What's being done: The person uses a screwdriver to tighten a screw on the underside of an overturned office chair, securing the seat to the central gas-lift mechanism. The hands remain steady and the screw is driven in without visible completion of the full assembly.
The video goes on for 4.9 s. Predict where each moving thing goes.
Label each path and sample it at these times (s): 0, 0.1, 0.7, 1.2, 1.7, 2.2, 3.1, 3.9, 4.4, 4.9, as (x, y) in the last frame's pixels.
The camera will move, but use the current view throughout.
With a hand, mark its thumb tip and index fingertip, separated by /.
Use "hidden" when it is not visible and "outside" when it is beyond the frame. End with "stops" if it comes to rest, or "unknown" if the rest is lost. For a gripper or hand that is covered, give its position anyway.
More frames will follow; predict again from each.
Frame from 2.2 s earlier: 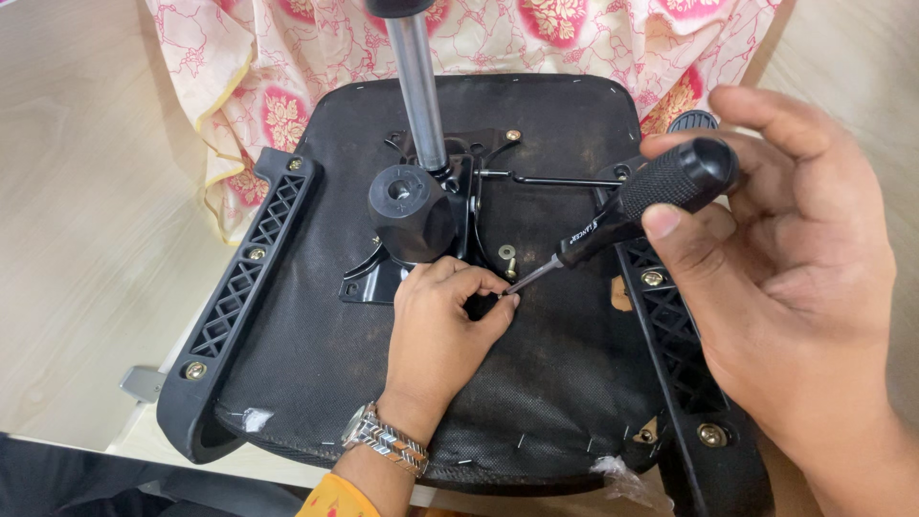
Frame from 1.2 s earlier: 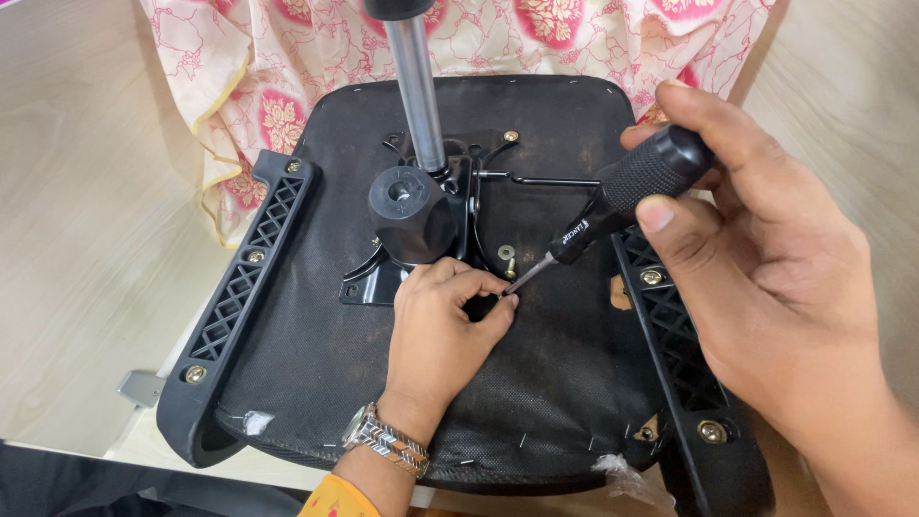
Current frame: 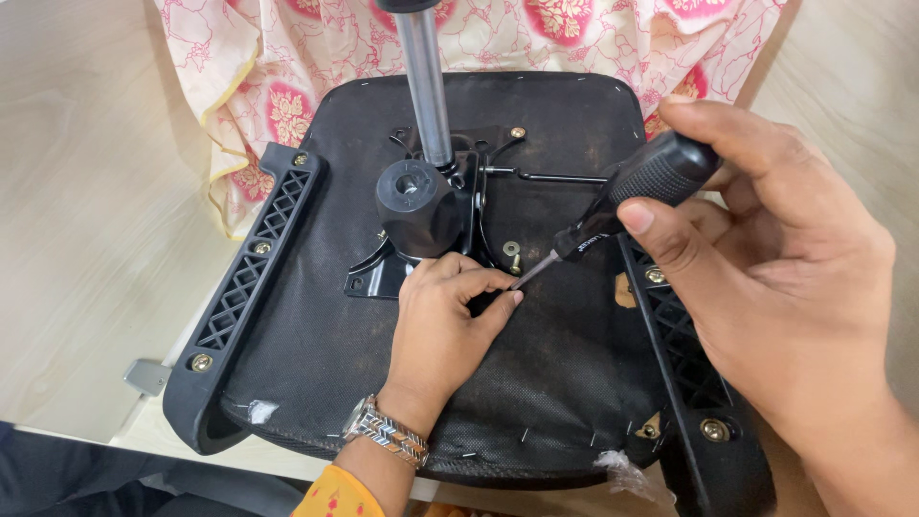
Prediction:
black-handled screwdriver: (623, 201) (624, 204) (623, 203) (620, 207) (626, 201) (615, 193) (560, 179) (575, 186) stops
right hand: (637, 214)/(673, 112) (640, 223)/(682, 124) (636, 231)/(668, 128) (637, 235)/(657, 138) (640, 226)/(655, 134) (614, 210)/(644, 110) (562, 202)/(572, 105) (598, 201)/(593, 97) (577, 233)/(606, 111) (585, 233)/(595, 119)

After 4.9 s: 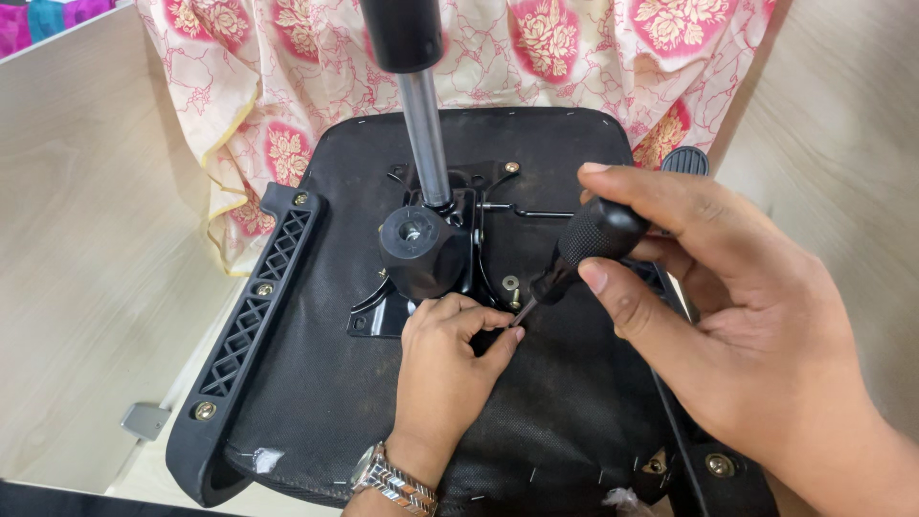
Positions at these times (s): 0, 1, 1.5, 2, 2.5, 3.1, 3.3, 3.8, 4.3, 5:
black-handled screwdriver: (586, 248) (590, 250) (594, 257) (592, 253) (595, 236) (605, 275) (603, 282) (614, 250) (617, 252) (612, 264)
right hand: (596, 285)/(603, 183) (606, 269)/(609, 180) (610, 280)/(604, 192) (603, 286)/(615, 182) (593, 268)/(632, 156) (610, 302)/(644, 228) (616, 309)/(631, 237) (638, 262)/(636, 194) (637, 266)/(633, 187) (626, 269)/(630, 194)

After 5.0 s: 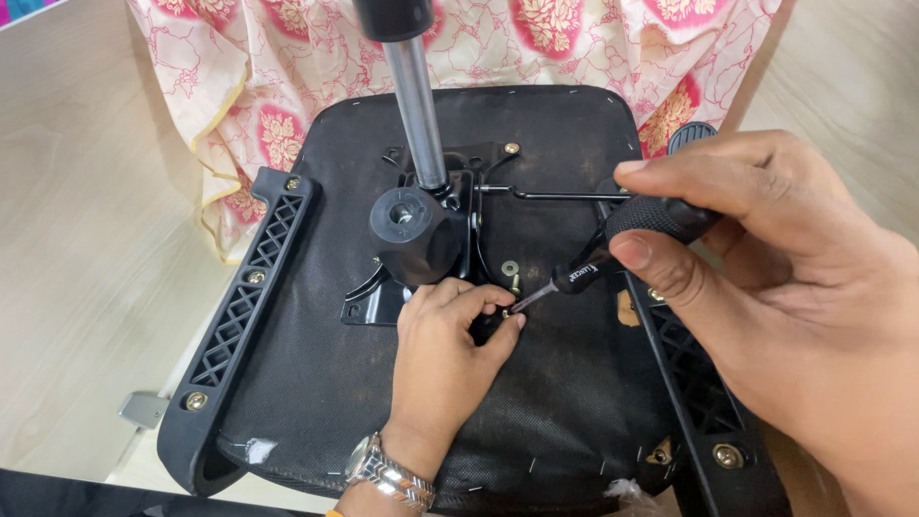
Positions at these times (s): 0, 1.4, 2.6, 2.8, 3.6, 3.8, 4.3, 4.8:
black-handled screwdriver: (616, 244) (616, 231) (612, 244) (619, 242) (616, 226) stops
right hand: (632, 250)/(636, 168) (646, 251)/(648, 152) (630, 260)/(634, 174) (659, 264)/(660, 140) (639, 242)/(684, 119) (639, 234)/(663, 140) (641, 230)/(656, 134) (629, 241)/(658, 148)

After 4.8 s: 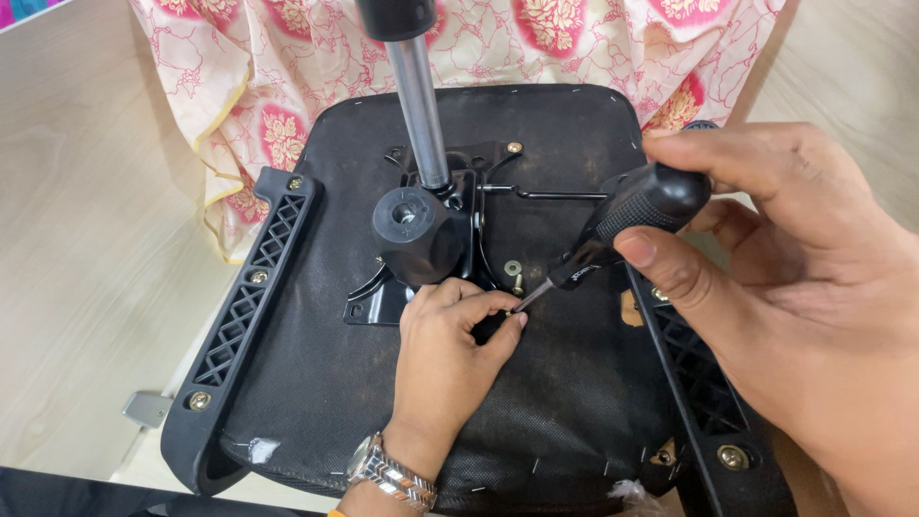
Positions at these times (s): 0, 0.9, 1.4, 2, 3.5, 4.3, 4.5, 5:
black-handled screwdriver: (616, 225) (629, 247) (642, 256) (639, 262) (612, 281) (608, 248) stops
right hand: (632, 239)/(661, 145) (675, 260)/(683, 195) (727, 275)/(705, 238) (691, 255)/(663, 245) (593, 328)/(595, 235) (639, 269)/(636, 182) (611, 282)/(629, 187) (622, 291)/(631, 194)

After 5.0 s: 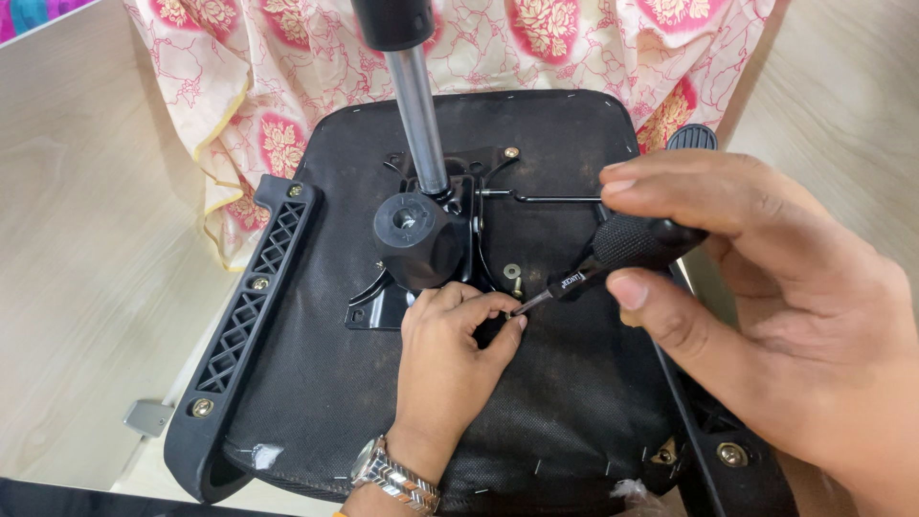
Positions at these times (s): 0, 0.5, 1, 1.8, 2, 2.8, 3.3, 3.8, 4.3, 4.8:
black-handled screwdriver: (613, 254) (617, 241) (616, 253) (618, 258) (622, 250) (629, 238) (625, 244) (623, 249) (630, 260) (621, 268)
right hand: (624, 290)/(633, 194) (643, 268)/(650, 171) (640, 280)/(633, 193) (639, 272)/(632, 199) (653, 270)/(634, 188) (662, 246)/(654, 163) (636, 259)/(633, 174) (633, 261)/(629, 178) (673, 277)/(637, 201) (616, 281)/(615, 216)

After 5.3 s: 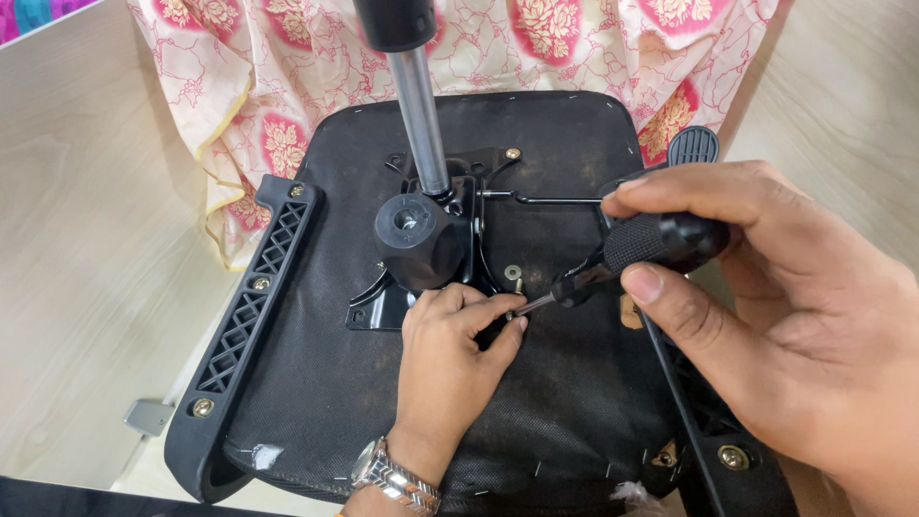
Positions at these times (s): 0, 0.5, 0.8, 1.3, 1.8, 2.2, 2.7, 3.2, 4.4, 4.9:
black-handled screwdriver: (623, 253) (623, 256) (625, 245) (632, 244) (634, 234) (630, 237) (632, 247) (632, 249) (627, 241) (617, 236)
right hand: (638, 276)/(638, 199) (630, 269)/(632, 191) (637, 262)/(649, 141) (634, 255)/(687, 119) (654, 245)/(671, 152) (633, 254)/(660, 156) (669, 268)/(656, 168) (639, 263)/(647, 170) (642, 259)/(667, 161) (629, 260)/(644, 153)

